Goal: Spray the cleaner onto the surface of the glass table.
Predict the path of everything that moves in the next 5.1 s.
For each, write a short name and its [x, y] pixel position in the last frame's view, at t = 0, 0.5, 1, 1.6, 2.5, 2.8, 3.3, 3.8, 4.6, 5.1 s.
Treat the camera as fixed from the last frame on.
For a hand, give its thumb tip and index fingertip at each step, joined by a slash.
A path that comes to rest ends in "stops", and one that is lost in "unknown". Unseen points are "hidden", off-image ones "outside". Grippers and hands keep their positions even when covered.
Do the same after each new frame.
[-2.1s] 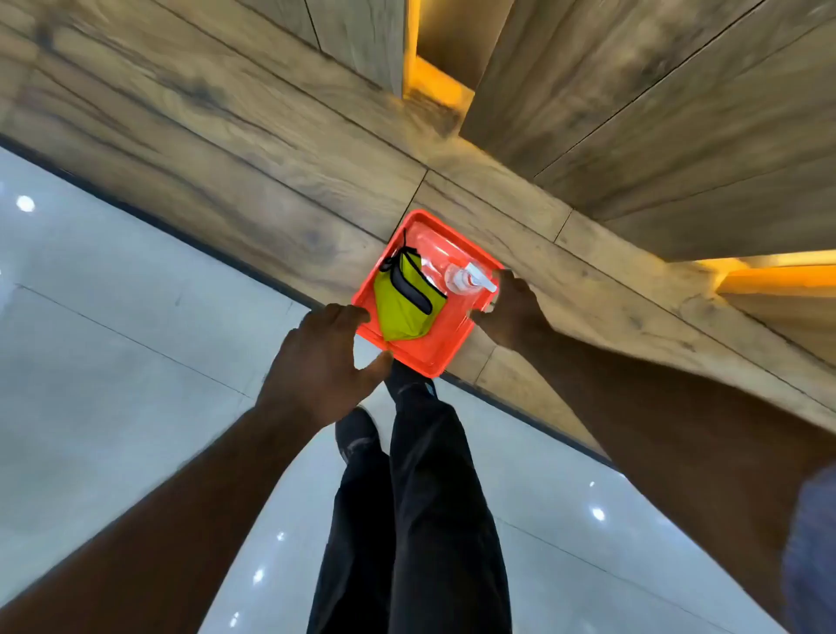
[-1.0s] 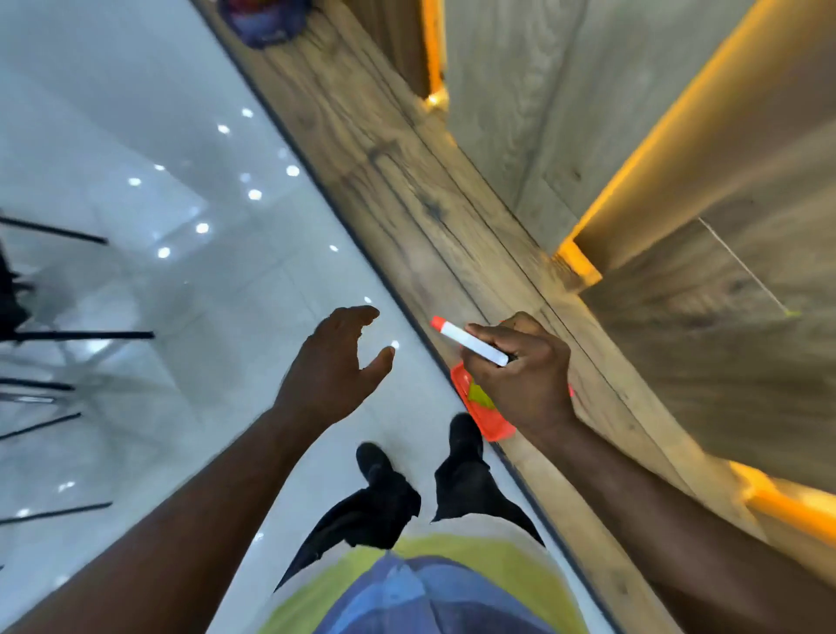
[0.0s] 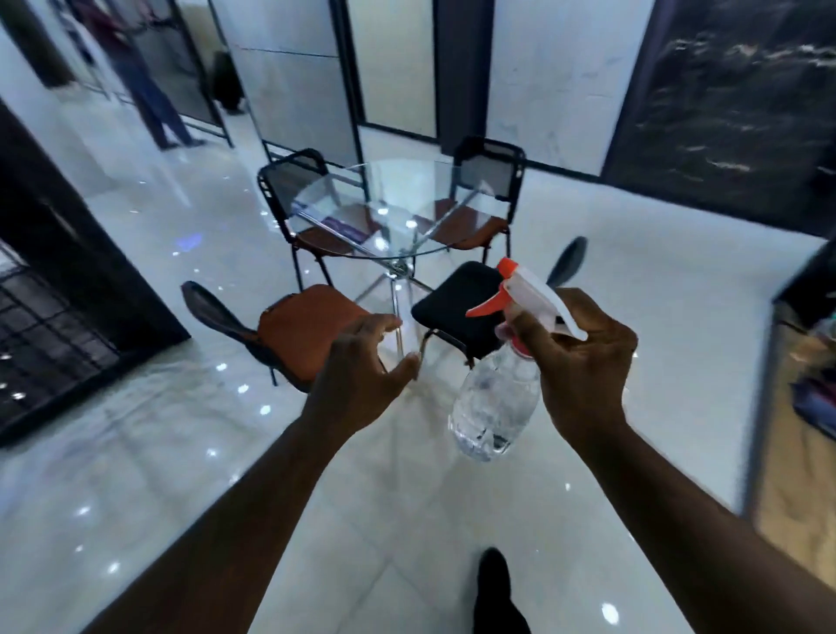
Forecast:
clear spray bottle with white and red trigger: [506, 373] [423, 253] [383, 221] [406, 235] [399, 237] [396, 235] [388, 235] [382, 234] [401, 222] [418, 233]
left hand: [416, 349]/[396, 316] [362, 251]/[343, 238] [344, 220]/[336, 214] [361, 237]/[353, 233] [356, 263]/[352, 250] [358, 262]/[353, 251] [354, 261]/[353, 252] [352, 259]/[353, 252] [363, 252]/[355, 253] [365, 251]/[354, 255]
right hand: [506, 307]/[518, 298] [409, 210]/[403, 206] [379, 191]/[373, 188] [391, 219]/[391, 219] [384, 227]/[383, 223] [378, 226]/[377, 223] [368, 226]/[368, 223] [360, 221]/[361, 222] [389, 205]/[388, 205] [410, 217]/[408, 215]

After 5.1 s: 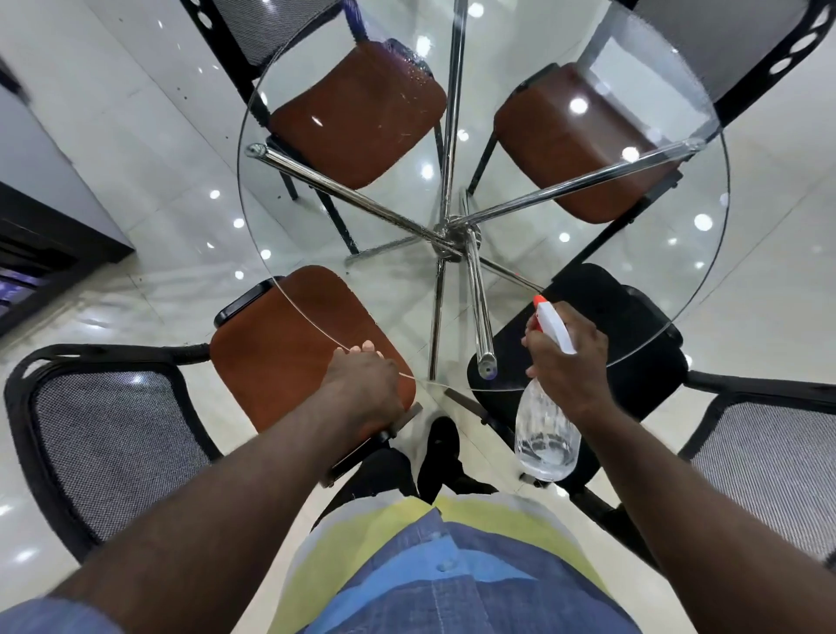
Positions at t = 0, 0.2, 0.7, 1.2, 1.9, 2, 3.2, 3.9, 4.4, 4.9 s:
clear spray bottle with white and red trigger: [547, 401] [562, 428] [548, 474] [449, 419] [473, 447] [497, 467] [685, 413] [683, 359] [711, 413] [700, 460]
left hand: [404, 403]/[378, 366] [404, 408]/[377, 354] [383, 419]/[377, 347] [335, 403]/[321, 342] [359, 394]/[362, 328] [372, 395]/[377, 330] [512, 383]/[498, 319] [514, 383]/[500, 319] [530, 386]/[520, 321] [534, 385]/[525, 323]
right hand: [536, 334]/[532, 333] [547, 360]/[542, 360] [504, 399]/[500, 403] [403, 357]/[395, 359] [440, 377]/[436, 381] [461, 391]/[460, 396] [649, 339]/[651, 349] [651, 289]/[649, 290] [695, 341]/[690, 345] [657, 383]/[661, 392]

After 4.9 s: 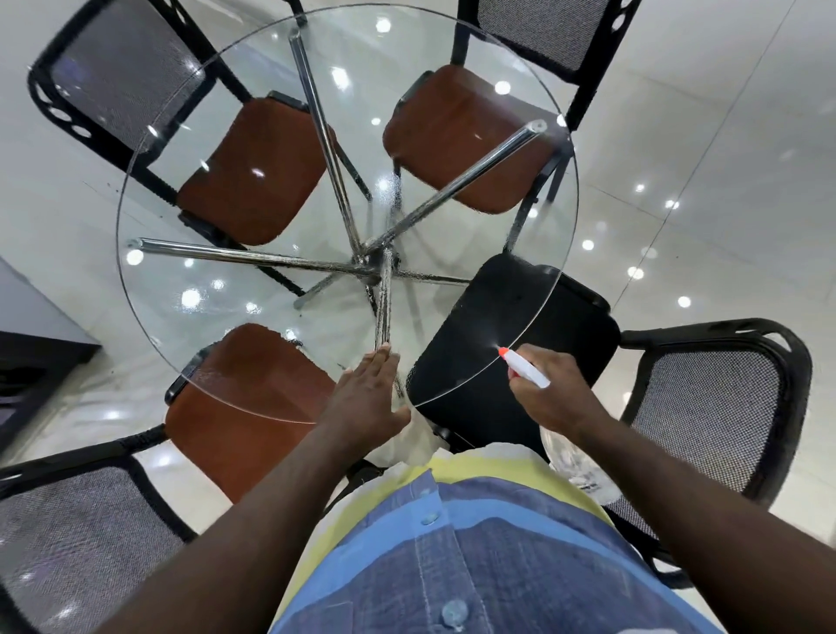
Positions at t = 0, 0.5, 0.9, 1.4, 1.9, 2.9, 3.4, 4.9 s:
clear spray bottle with white and red trigger: [563, 442] [500, 394] [459, 404] [434, 496] outside outside outside outside
left hand: [409, 404]/[394, 346] [368, 412]/[347, 353] [320, 427]/[299, 368] [305, 436]/[303, 367] [431, 516]/[470, 431] outside outside outside
right hand: [518, 375]/[518, 384] [454, 335]/[458, 344] [404, 345]/[405, 352] [418, 430]/[415, 424] outside outside outside outside

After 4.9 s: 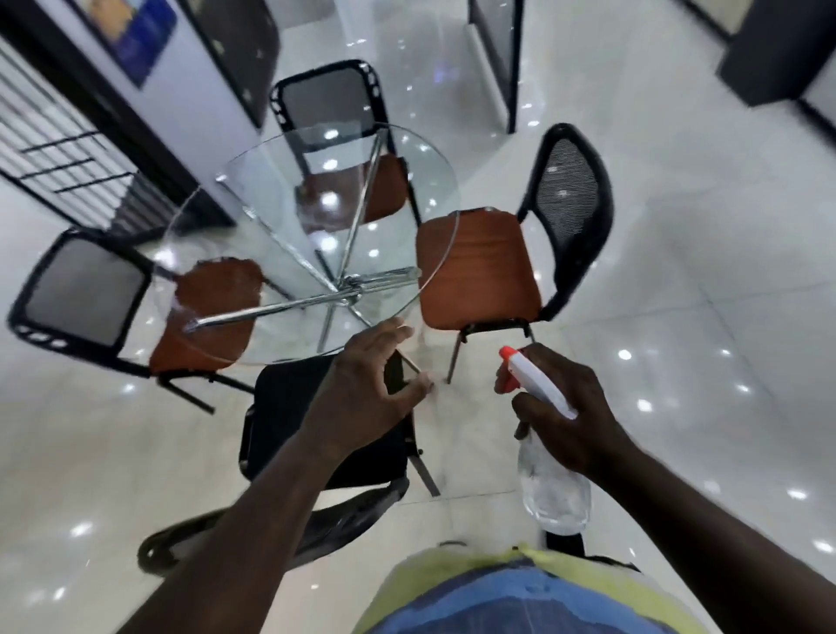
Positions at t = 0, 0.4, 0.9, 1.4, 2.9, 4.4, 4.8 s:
clear spray bottle with white and red trigger: [549, 455] [504, 339] [420, 259] [435, 253] [474, 226] [501, 210] [494, 229]
left hand: [428, 376]/[411, 329] [400, 341]/[369, 312] [363, 306]/[341, 300] [396, 334]/[360, 329] [412, 303]/[384, 295] [423, 309]/[389, 301] [418, 311]/[390, 302]
right hand: [526, 396]/[510, 380] [464, 310]/[450, 302] [387, 243]/[383, 245] [394, 254]/[392, 254] [431, 230]/[433, 232] [461, 218]/[464, 215] [453, 235]/[450, 233]

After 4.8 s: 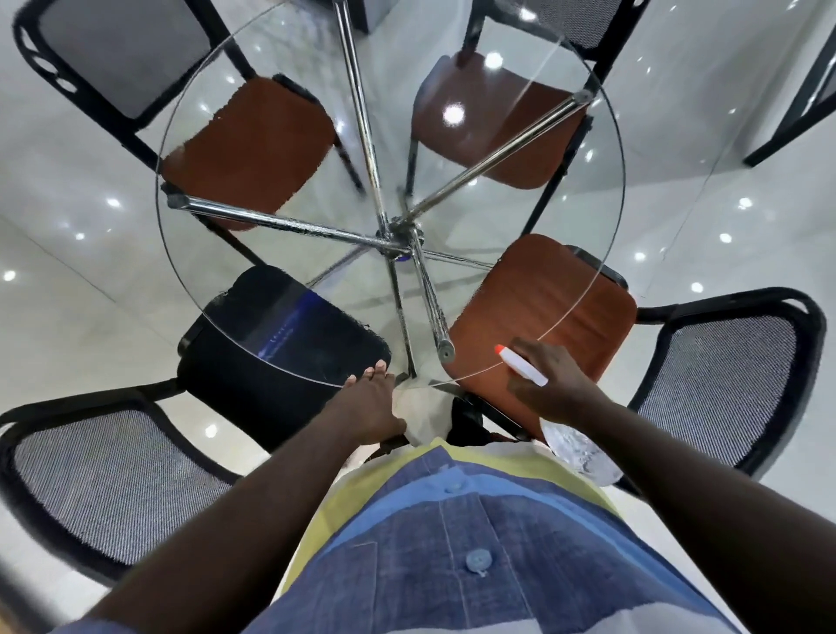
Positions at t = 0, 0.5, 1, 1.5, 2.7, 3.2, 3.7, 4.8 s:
clear spray bottle with white and red trigger: [566, 431] [601, 409] [596, 313] [631, 304] [536, 415] [447, 404] [477, 430] [753, 630]
left hand: [403, 419]/[390, 365] [415, 387]/[396, 372] [463, 337]/[454, 321] [474, 340]/[464, 312] [391, 406]/[378, 364] [318, 424]/[302, 379] [344, 432]/[325, 390] [534, 472]/[537, 394]
right hand: [515, 380]/[513, 376] [564, 337]/[563, 330] [555, 257]/[562, 256] [602, 240]/[592, 230] [481, 361]/[486, 362] [396, 353]/[401, 352] [424, 387]/[423, 385] [778, 568]/[800, 563]

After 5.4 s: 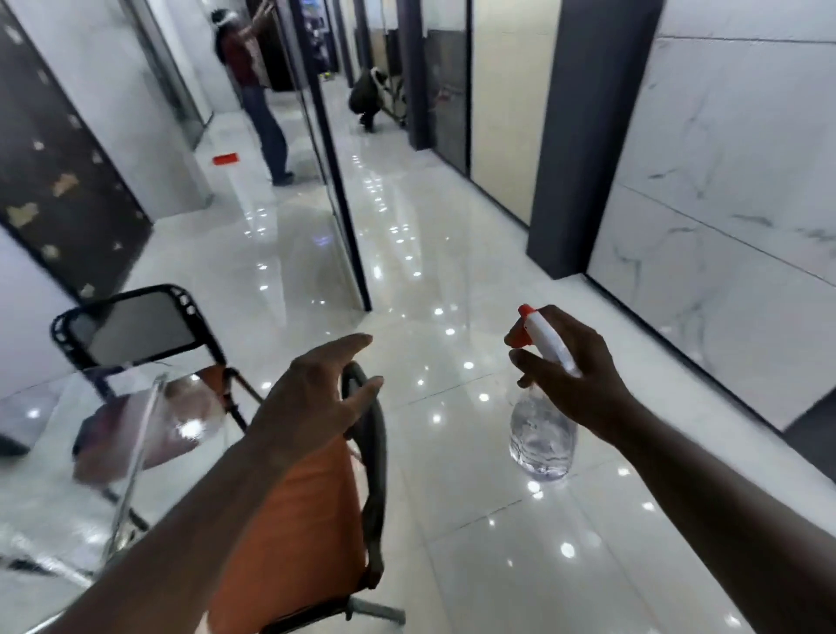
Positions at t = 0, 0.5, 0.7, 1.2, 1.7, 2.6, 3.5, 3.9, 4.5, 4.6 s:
clear spray bottle with white and red trigger: [543, 405] [589, 297] [531, 271] [443, 212] [382, 200] [224, 246] [151, 305] [139, 314] [113, 325] [111, 323]
left hand: [379, 382]/[369, 335] [459, 277]/[445, 246] [431, 258]/[418, 236] [380, 221]/[364, 207] [331, 220]/[309, 215] [198, 283]/[174, 294] [179, 346]/[165, 372] [167, 351]/[155, 377] [141, 346]/[132, 367] [138, 346]/[127, 369]
right hand: [518, 351]/[519, 340] [559, 257]/[558, 245] [510, 240]/[507, 228] [436, 201]/[427, 192] [365, 192]/[352, 189] [204, 249]/[193, 255] [135, 328]/[133, 329] [123, 334]/[127, 337] [97, 350]/[94, 348] [94, 350]/[92, 347]

